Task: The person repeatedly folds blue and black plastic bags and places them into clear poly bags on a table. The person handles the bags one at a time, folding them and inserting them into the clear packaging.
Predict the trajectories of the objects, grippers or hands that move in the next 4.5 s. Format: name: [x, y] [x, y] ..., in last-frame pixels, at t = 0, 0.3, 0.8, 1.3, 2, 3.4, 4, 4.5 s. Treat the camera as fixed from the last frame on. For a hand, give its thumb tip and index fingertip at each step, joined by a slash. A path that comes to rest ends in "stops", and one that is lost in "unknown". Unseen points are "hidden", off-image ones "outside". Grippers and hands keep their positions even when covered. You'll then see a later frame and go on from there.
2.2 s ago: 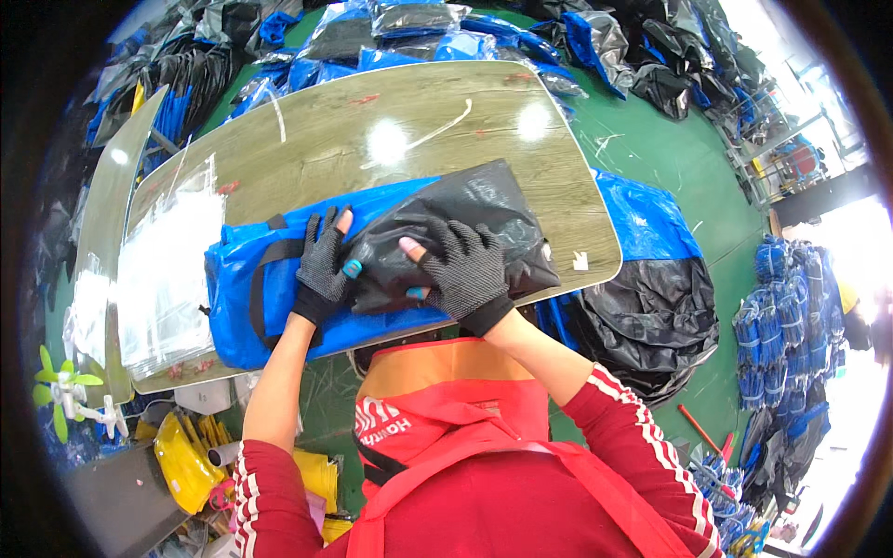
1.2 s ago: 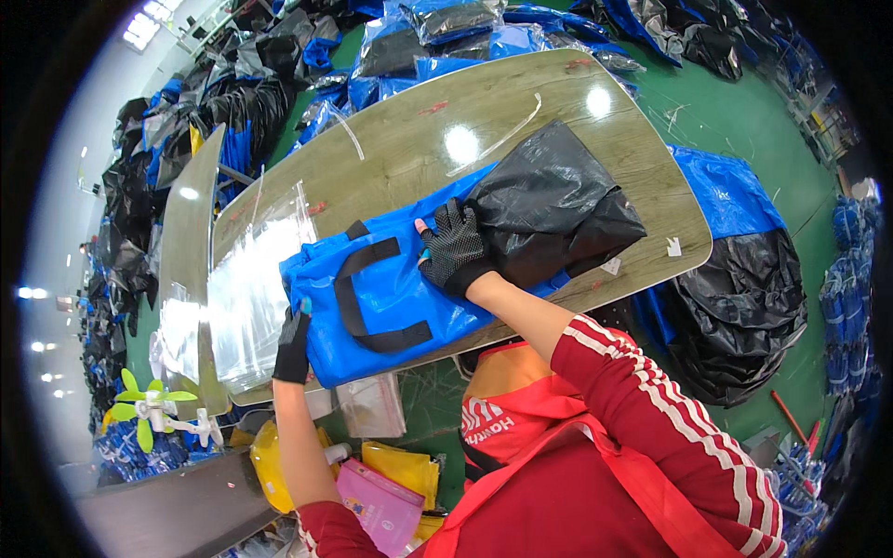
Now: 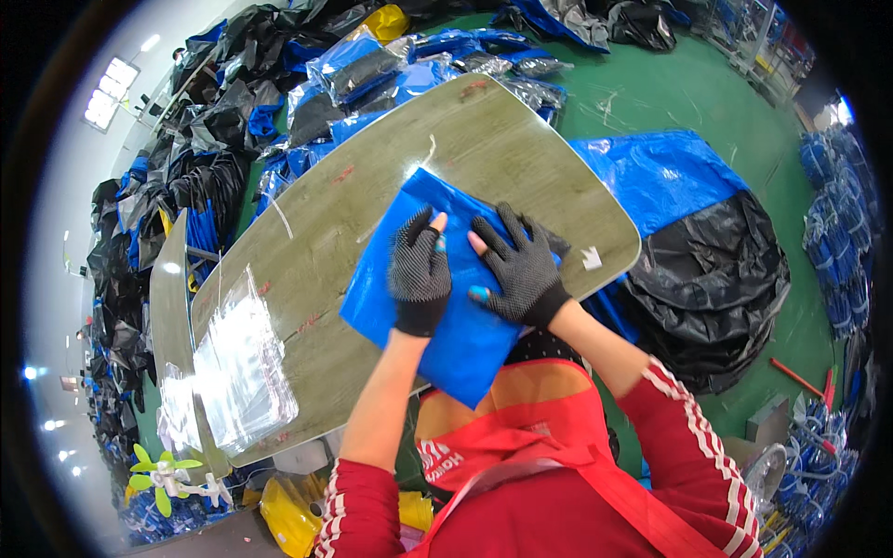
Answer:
blue and black plastic bag: [453, 286] [467, 317] [486, 274] [503, 268] [514, 305] [426, 418] [444, 422] [475, 410]
clear poly bag: hidden hidden hidden [318, 321] [343, 320] [370, 284] [390, 294] [431, 287]
left hand: [452, 239]/[446, 212] [462, 263]/[462, 229] [406, 320]/[398, 311] [374, 351]/[372, 339] [389, 340]/[382, 340] [348, 374]/[331, 361] [363, 388]/[371, 377] [439, 455]/[433, 434]
right hand: [469, 293]/[469, 234] [529, 352]/[503, 304] [543, 261]/[534, 254] [562, 256]/[550, 248] [553, 263]/[544, 253] [459, 341]/[460, 333] [514, 344]/[514, 329] [551, 426]/[554, 409]

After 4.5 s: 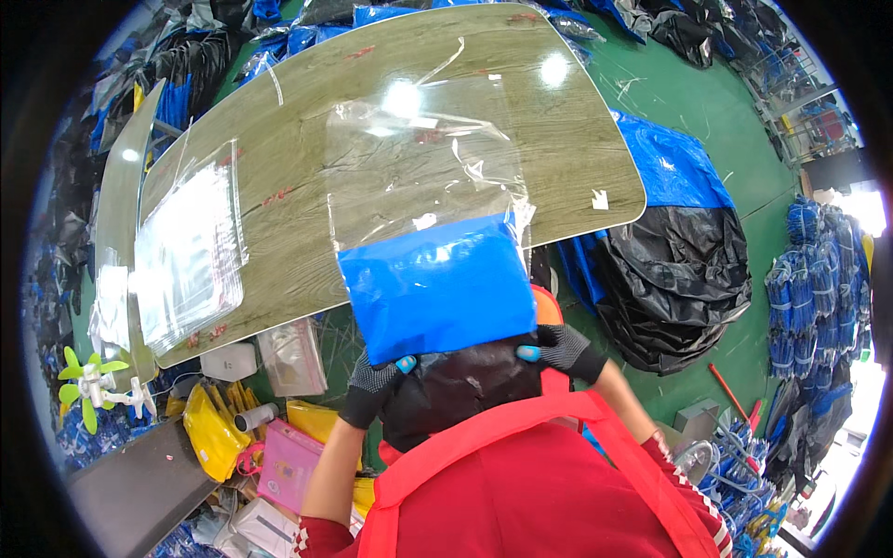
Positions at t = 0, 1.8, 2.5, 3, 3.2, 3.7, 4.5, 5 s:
blue and black plastic bag: [444, 324] [444, 339] [457, 333] [432, 196] [450, 223] [411, 177] [465, 309] [455, 289]
clear poly bag: [427, 181] [439, 279] [450, 283] [415, 186] [450, 227] [411, 187] [457, 284] [450, 263]
left hand: [396, 369]/[390, 345] [411, 368]/[373, 325] [418, 401]/[410, 371] [452, 323]/[459, 294] [432, 323]/[374, 218] [251, 200]/[244, 140] [292, 162]/[320, 162] [346, 174]/[349, 167]
right hand: [524, 355]/[525, 340] [512, 394]/[506, 352] [524, 387]/[524, 359] [537, 250]/[545, 197] [545, 250]/[565, 173] [592, 129]/[560, 115] [548, 124]/[544, 103] [372, 155]/[376, 143]

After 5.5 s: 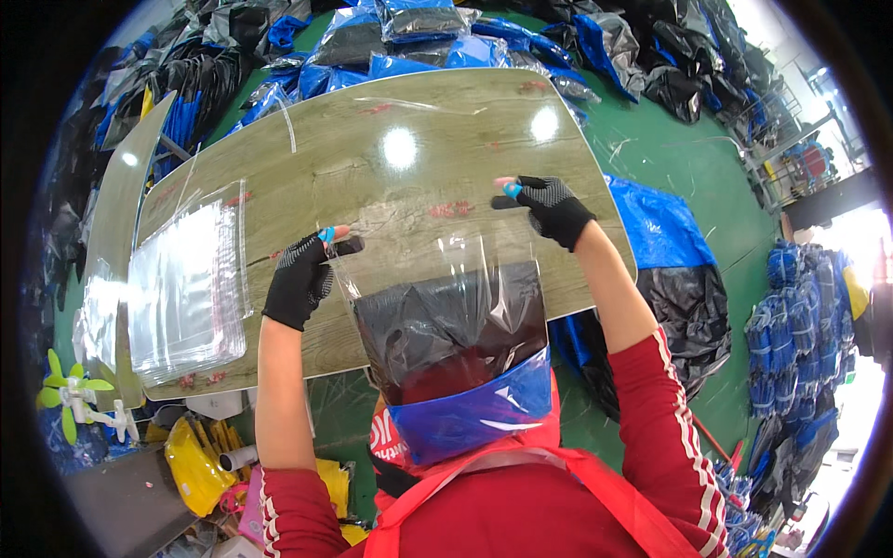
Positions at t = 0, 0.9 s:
blue and black plastic bag: [458, 360] [458, 302]
clear poly bag: [449, 328] [454, 294]
left hand: [323, 237]/[343, 236] [512, 461]/[515, 451]
right hand: [530, 184]/[518, 185] [518, 230]/[506, 215]

